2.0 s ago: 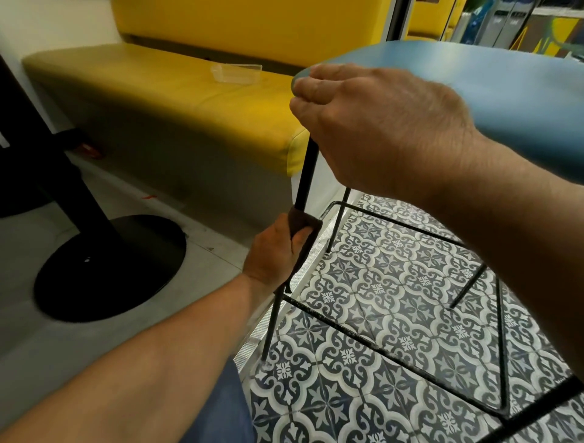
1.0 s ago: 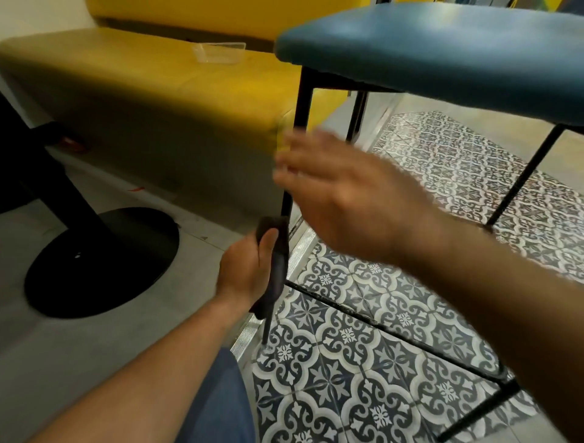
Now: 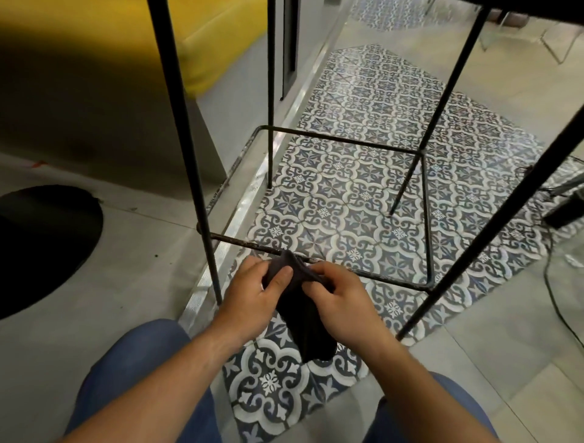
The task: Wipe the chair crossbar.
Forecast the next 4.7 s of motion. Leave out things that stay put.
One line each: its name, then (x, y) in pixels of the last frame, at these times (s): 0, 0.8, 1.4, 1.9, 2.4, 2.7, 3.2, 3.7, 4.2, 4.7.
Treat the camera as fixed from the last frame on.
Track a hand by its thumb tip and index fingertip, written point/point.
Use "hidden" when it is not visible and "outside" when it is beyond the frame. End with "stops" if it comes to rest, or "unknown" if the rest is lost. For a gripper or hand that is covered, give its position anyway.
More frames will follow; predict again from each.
dark gray rag: (301, 306) (398, 295) (379, 281) (375, 284) (360, 277) (366, 283) (357, 279) (350, 278) (346, 273) (327, 270)
left hand: (288, 267)/(288, 278) (396, 262)/(394, 244) (328, 232)/(325, 222) (285, 215)/(284, 210) (208, 170)/(192, 177) (257, 209)/(252, 208) (267, 248)/(259, 241) stops
right hand: (306, 281)/(297, 276) (413, 281)/(405, 264) (346, 290)/(388, 270) (387, 293)/(378, 271) (363, 279)/(366, 259) (377, 283)/(361, 259) (367, 285)/(357, 252) (354, 287)/(350, 255) (339, 269)/(347, 267) (326, 266)/(328, 262)

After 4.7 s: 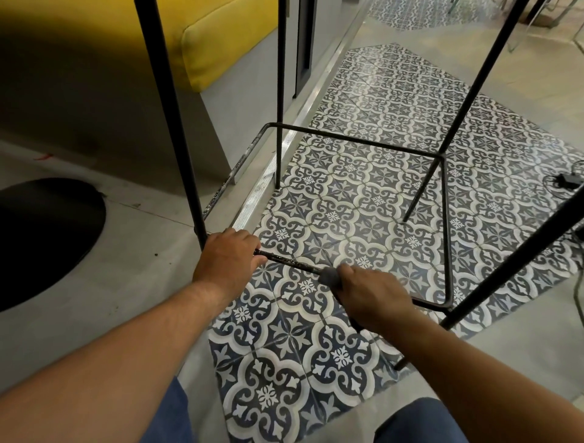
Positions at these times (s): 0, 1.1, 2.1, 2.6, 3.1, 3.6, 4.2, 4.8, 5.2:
dark gray rag: (332, 281) (300, 273) (267, 277) (242, 258) (248, 273) (254, 269) (282, 279) (245, 267) (229, 256)
left hand: (268, 252)/(260, 245) (268, 252)/(260, 242) (201, 215)/(201, 215) stops
right hand: (331, 277)/(333, 273) (297, 266)/(298, 262) (260, 258)/(257, 243) (248, 256)/(240, 238) (244, 252)/(235, 237) (247, 257)/(238, 242) (281, 268)/(261, 246) (255, 260)/(227, 234) (239, 253)/(217, 236)

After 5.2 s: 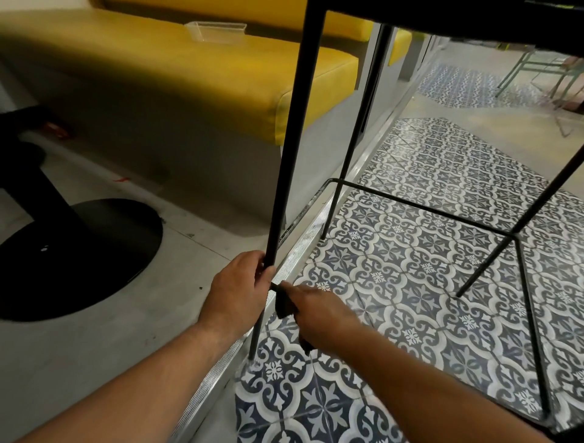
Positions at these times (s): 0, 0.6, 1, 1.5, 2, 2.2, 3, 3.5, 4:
dark gray rag: (287, 309) (315, 279) (310, 213) (272, 258) (279, 246) (271, 291) (294, 311) (282, 288) (303, 300)
left hand: (274, 263)/(273, 261) (246, 270)/(249, 263) (253, 267)/(246, 260) (233, 276)/(233, 259) (242, 291)/(241, 273) (244, 287)/(237, 271) (279, 253)/(277, 255) (278, 253)/(276, 254) (272, 255)/(255, 283)
right hand: (299, 307)/(278, 285) (325, 242)/(317, 241) (314, 215)/(297, 206) (271, 262)/(255, 248) (285, 256)/(263, 237) (277, 279)/(249, 265) (291, 305)/(267, 292) (280, 309)/(264, 289) (304, 308)/(289, 291)

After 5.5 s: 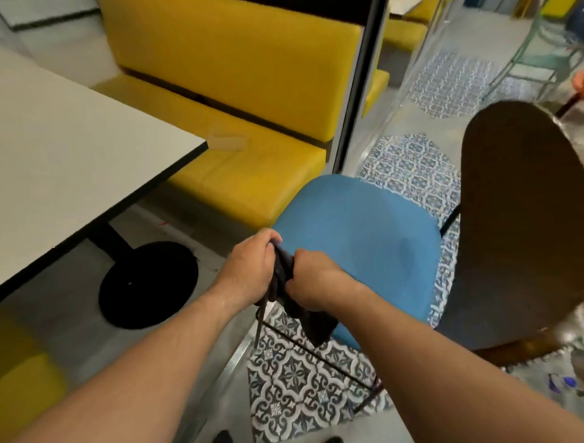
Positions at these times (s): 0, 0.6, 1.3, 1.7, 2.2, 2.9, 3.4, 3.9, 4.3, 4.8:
dark gray rag: (297, 297) (361, 203) (433, 170) (448, 118) (430, 87) (401, 88) (366, 109) (345, 177) (329, 224) (328, 222)
left hand: (268, 242)/(281, 241) (330, 167)/(345, 173) (404, 128)/(416, 135) (424, 73)/(432, 81) (410, 50)/(416, 58) (386, 70)/(378, 70) (342, 106)/(341, 106) (333, 180)/(332, 182) (323, 230)/(321, 229) (328, 221)/(322, 226)
right hand: (288, 277)/(295, 269) (372, 186)/(373, 185) (436, 151)/(430, 147) (448, 100)/(445, 98) (426, 75)/(424, 70) (395, 76)/(397, 76) (362, 104)/(361, 110) (338, 179)/(340, 184) (320, 223)/(321, 225) (317, 224)/(320, 224)

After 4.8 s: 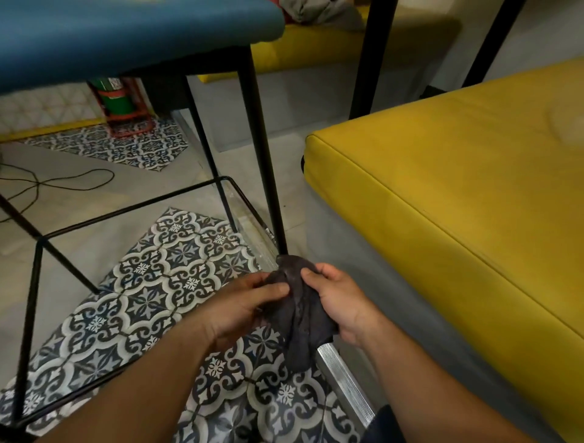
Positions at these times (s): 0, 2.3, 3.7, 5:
dark gray rag: (298, 311) (289, 261) (265, 276) (279, 247)
left hand: (286, 286)/(291, 285) (283, 258)/(287, 254) (278, 288)/(284, 273) (278, 237)/(285, 238)
right hand: (298, 270)/(294, 274) (269, 231)/(271, 220) stops

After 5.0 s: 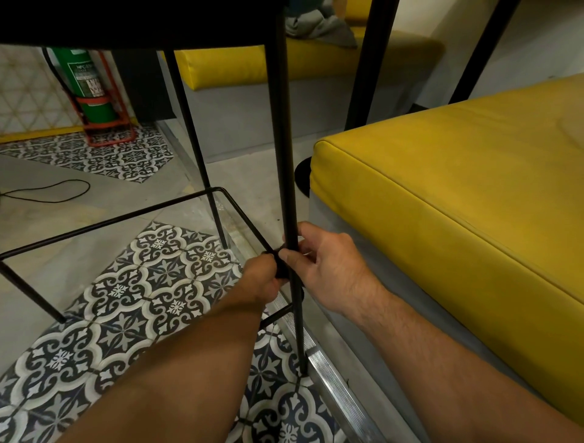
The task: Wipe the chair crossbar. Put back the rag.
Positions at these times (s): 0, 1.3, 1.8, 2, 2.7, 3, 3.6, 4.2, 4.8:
dark gray rag: (282, 265) (401, 300) hidden hidden outside outside outside outside outside
left hand: (281, 254)/(287, 255) (382, 231)/(417, 245) unknown
right hand: (282, 249)/(284, 239) (425, 249)/(399, 233) unknown

